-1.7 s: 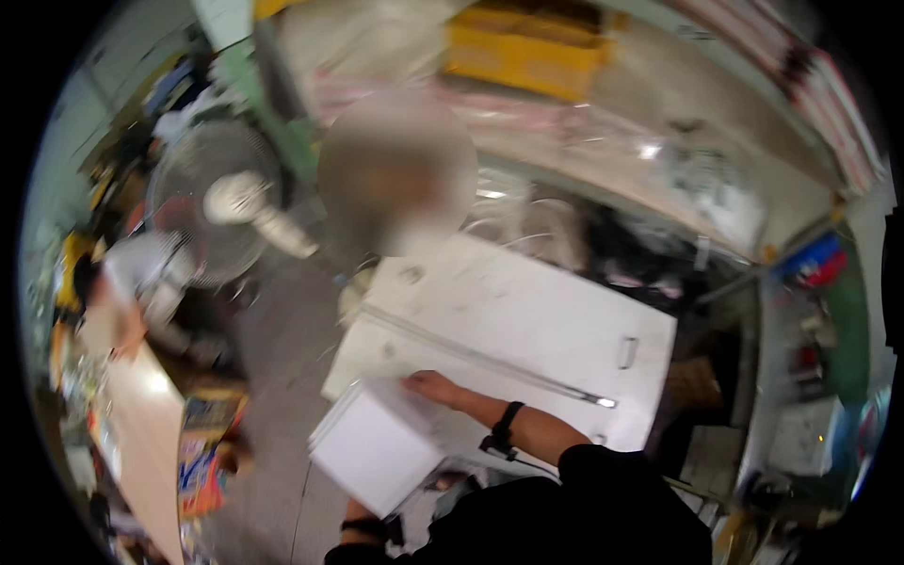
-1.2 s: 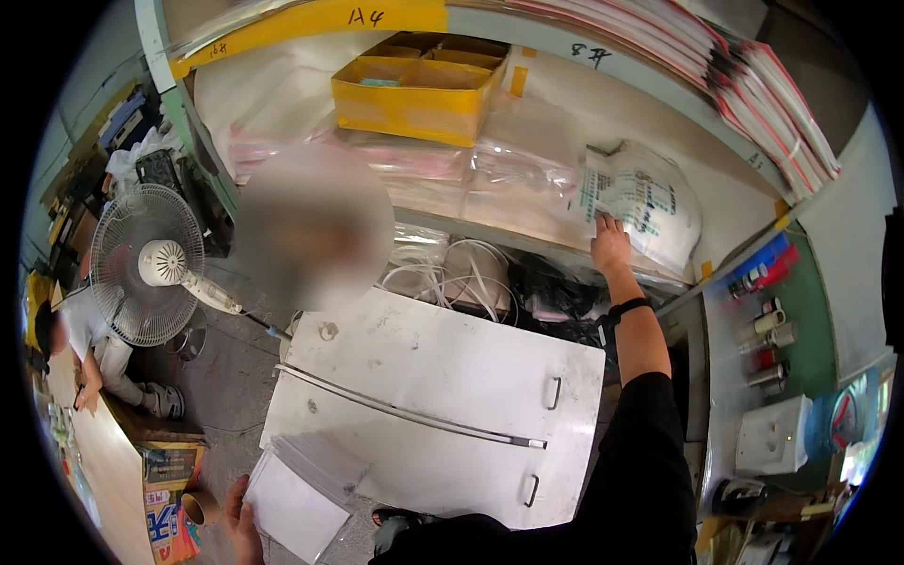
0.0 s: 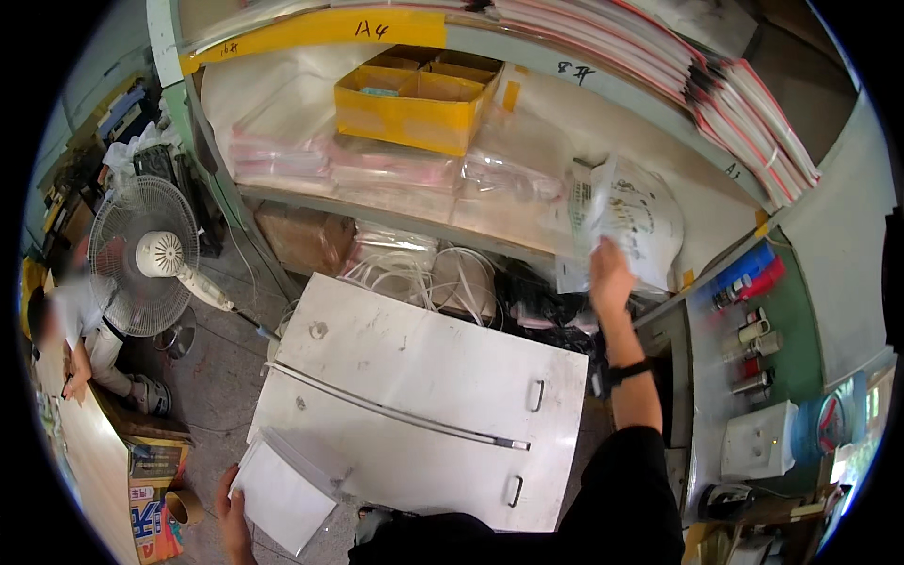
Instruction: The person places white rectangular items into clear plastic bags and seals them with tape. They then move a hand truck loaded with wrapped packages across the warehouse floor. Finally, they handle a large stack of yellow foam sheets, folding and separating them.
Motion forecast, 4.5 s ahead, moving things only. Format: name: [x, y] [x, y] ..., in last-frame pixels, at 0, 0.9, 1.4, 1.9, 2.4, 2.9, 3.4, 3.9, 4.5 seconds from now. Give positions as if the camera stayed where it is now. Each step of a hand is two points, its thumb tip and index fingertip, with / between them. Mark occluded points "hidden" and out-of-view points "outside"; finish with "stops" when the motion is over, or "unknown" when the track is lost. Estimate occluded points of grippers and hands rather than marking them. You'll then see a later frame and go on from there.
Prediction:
stack of white sheets in clear sleeves: [290, 489] [290, 489] [290, 489] [290, 489] [290, 489] [290, 489] [301, 471] [292, 475] [333, 450]
clear plastic bag with green print: [624, 223] [439, 435] [435, 434] [445, 427] [454, 420] stops
pale blue plastic bag: [576, 273] [540, 341] [525, 336] [743, 289] [597, 228] [594, 366] stops
left hand: [236, 490]/[235, 473] [203, 505]/[195, 483] [448, 476]/[426, 444] unknown
right hand: [599, 254]/[602, 241] [478, 433]/[484, 420] [540, 382]/[543, 379] [693, 290]/[710, 285] [597, 261]/[601, 253] [344, 488]/[324, 444] [364, 439]/[340, 432] [334, 452]/[322, 437] [343, 418]/[344, 423]

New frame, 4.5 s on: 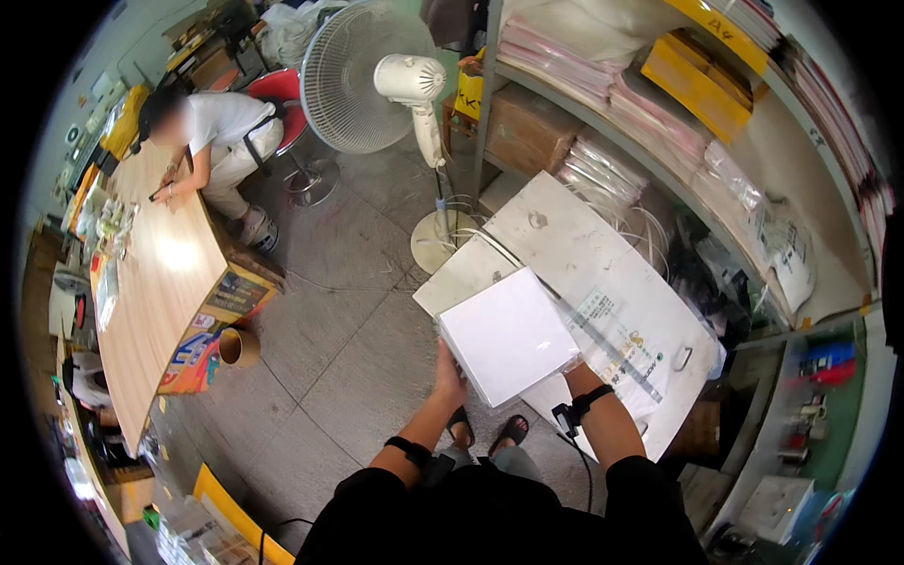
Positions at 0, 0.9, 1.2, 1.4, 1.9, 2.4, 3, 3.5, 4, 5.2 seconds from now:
stack of white sheets in clear sleeves: [507, 338] [450, 375] [470, 379] [524, 370] [588, 359] hidden hidden [668, 381] [701, 386] [703, 387]
clear plastic bag with green print: [620, 339] [620, 339] [620, 339] [620, 339] [620, 339] [607, 372] [603, 383] [581, 377] stops
left hand: [443, 341]/[466, 338] [420, 344]/[443, 349] [415, 357]/[436, 362] [464, 342]/[480, 349] [557, 326]/[561, 339] unknown
right hand: [543, 309]/[525, 316] [509, 353]/[486, 361] [548, 362]/[527, 368] [596, 364]/[581, 363] [636, 372]/[612, 371] [631, 414]/[638, 424] [650, 419]/[649, 424] [692, 410]/[686, 408] [723, 367]/[709, 367] [807, 358]/[811, 353]

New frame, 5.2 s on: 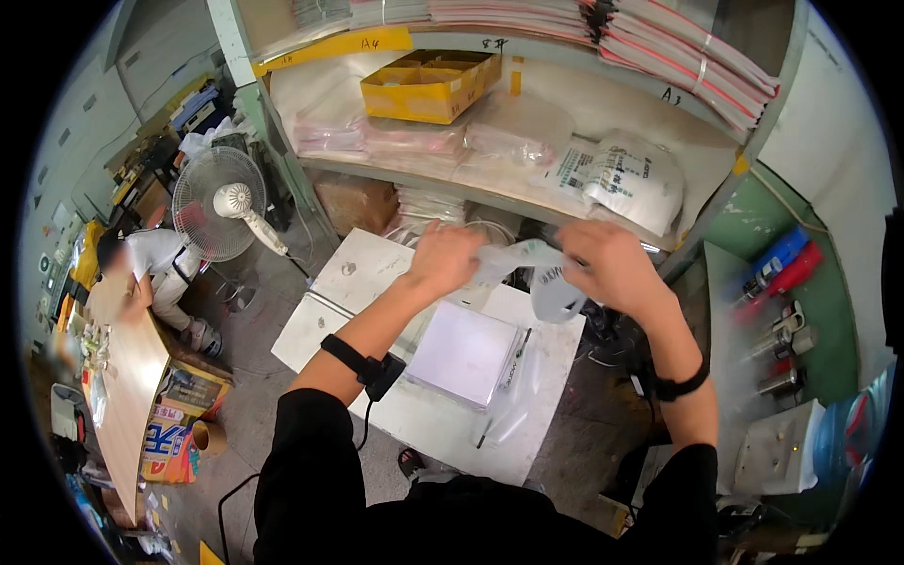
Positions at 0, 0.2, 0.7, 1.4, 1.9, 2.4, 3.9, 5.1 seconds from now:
clear plastic bag with green print: [537, 274] [483, 309] [457, 354] [469, 357] [477, 358] [469, 356] stops
white packing strap: [336, 308] [336, 308] [336, 308] [336, 308] [336, 308] [360, 328] [477, 305] [478, 295]
left hand: [474, 260]/[477, 239] [400, 276]/[412, 264] [376, 386]/[388, 372] [460, 315]/[466, 308] [455, 311]/[463, 312] [299, 289]/[304, 296] [321, 200]/[331, 219] [421, 329]/[430, 310]
right hand: [575, 263]/[579, 253] [572, 367]/[578, 364] [524, 459]/[531, 449] [519, 346]/[524, 332] [534, 360]/[535, 342] [631, 438]/[627, 438] [562, 411]/[564, 411] [519, 326]/[517, 329]

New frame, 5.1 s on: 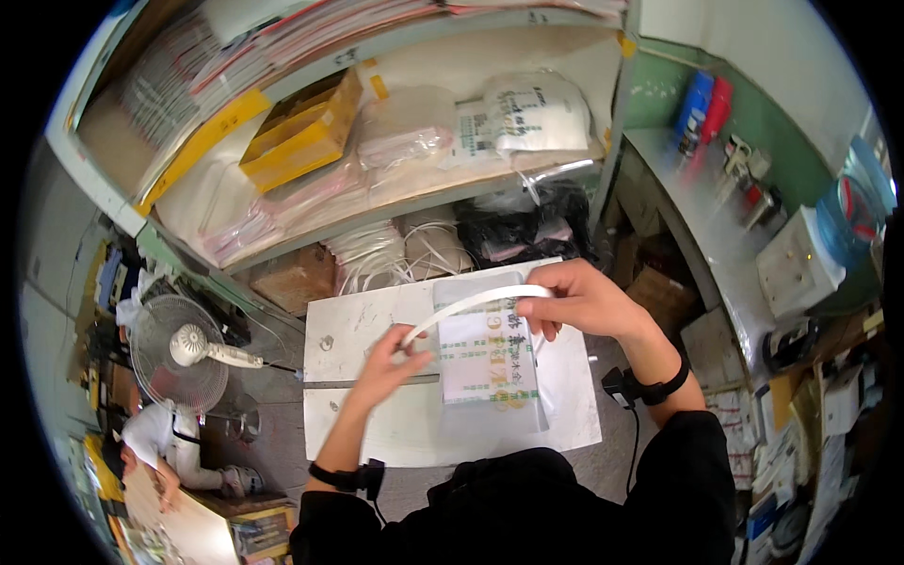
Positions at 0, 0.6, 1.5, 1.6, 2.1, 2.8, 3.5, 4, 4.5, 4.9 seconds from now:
stack of white sheets in clear sleeves: [487, 355] [496, 356] [487, 362] [488, 361] [513, 350] [517, 355] [483, 360] [505, 354] stops
clear plastic bag with green print: [489, 359] [498, 358] [488, 362] [489, 360] [517, 347] [523, 350] [488, 359] [498, 355] stops
white packing strap: [470, 302] [455, 350] [449, 357] [451, 354] [458, 322] [497, 335] [499, 344] stops
white packing strap: hidden hidden hidden hidden hidden [346, 390] [340, 368] [531, 305] [475, 346] [442, 355]
left hand: [429, 360]/[425, 337] [476, 367]/[454, 336] [454, 390]/[473, 402] [468, 387]/[493, 397] [457, 368]/[476, 373] [497, 392]/[507, 399] [292, 323]/[289, 315] [338, 317]/[346, 332] [240, 321]/[256, 336] [282, 321]/[288, 344]
right hand: [522, 305]/[520, 309] [480, 348]/[491, 356] [480, 345]/[504, 351] [484, 344]/[507, 352] [523, 293]/[511, 332] [528, 311]/[517, 337] [485, 333]/[492, 289] [616, 278]/[628, 281] [610, 341]/[611, 344] [547, 362]/[548, 363]

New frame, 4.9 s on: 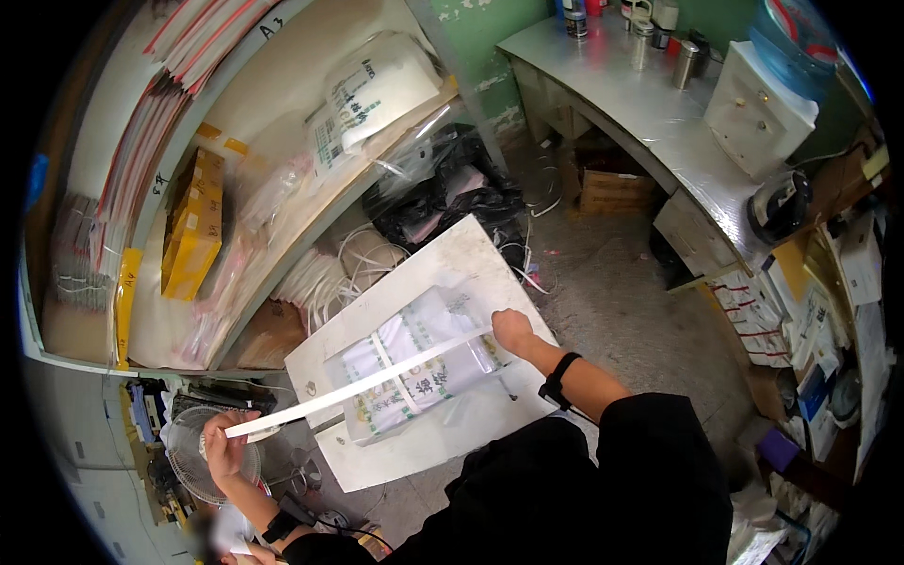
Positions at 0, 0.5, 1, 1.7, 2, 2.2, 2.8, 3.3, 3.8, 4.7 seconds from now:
stack of white sheets in clear sleeves: [414, 364] [414, 364] [414, 364] [416, 363] [416, 361] [418, 357] [414, 392] [427, 536] outside outside
clear plastic bag with green print: [408, 367] [408, 367] [408, 367] [418, 363] [419, 363] [421, 358] [417, 396] [408, 478] outside outside
white packing strap: [393, 371] [393, 371] [393, 371] hidden hidden hidden hidden hidden outside outside
white packing strap: [364, 384] [370, 407] [386, 379] [396, 369] [399, 365] [402, 361] hidden hidden outside outside
left hand: [216, 430]/[235, 439] [232, 440]/[251, 447] [299, 442]/[304, 434] [411, 385]/[384, 355] [411, 383]/[386, 350] [405, 381]/[390, 347] outside outside/[617, 564] outside outside
right hand: [500, 327]/[502, 327] [491, 331]/[494, 325] [466, 286]/[465, 283] [394, 369]/[407, 370] [397, 362]/[411, 364] [401, 356]/[415, 359] [364, 362]/[386, 356] [356, 463]/[366, 455] outside outside

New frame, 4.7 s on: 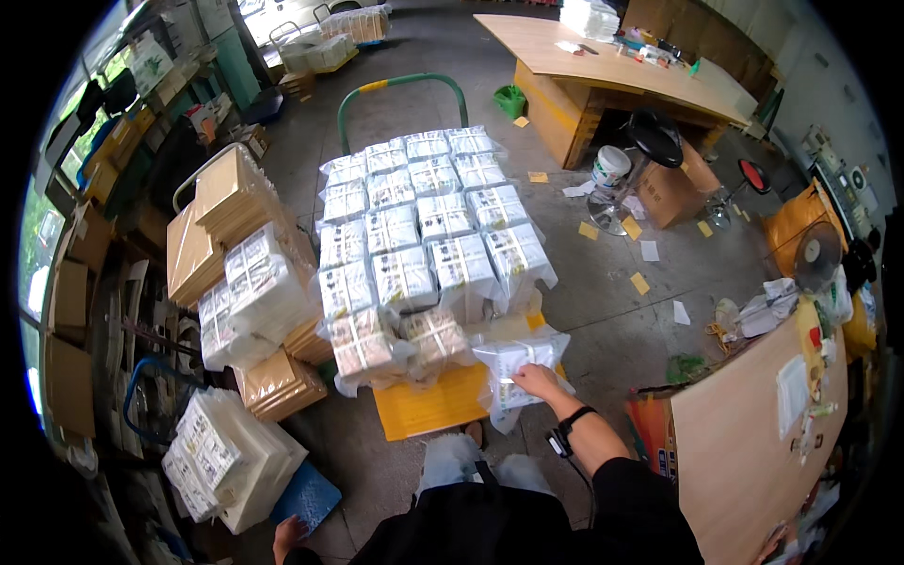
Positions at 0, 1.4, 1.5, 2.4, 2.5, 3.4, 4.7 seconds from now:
stack of white sheets in clear sleeves: [520, 371] [482, 338] [477, 339] hidden hidden hidden hidden
clear plastic bag with green print: [520, 374] [484, 337] [480, 338] hidden hidden hidden hidden
white packing strap: [531, 356] [481, 335] [475, 336] hidden hidden hidden hidden
white packing strap: [506, 371] [494, 339] [489, 339] hidden hidden hidden hidden
yellow hand truck loaded with wrapped packages: [427, 261] [427, 261] [427, 261] [427, 261] [427, 261] [370, 187] [379, 149]
left hand: [291, 515]/[297, 520] [499, 357]/[472, 340] [498, 361]/[471, 343] [454, 255]/[449, 262] [445, 241]/[436, 249] [360, 124]/[359, 134] [381, 100]/[400, 114]
right hand: [512, 378]/[521, 379] [723, 362]/[726, 362] [722, 350]/[723, 356] [638, 188]/[638, 191] [621, 170]/[620, 174] [544, 70]/[554, 64] [436, 65]/[439, 64]

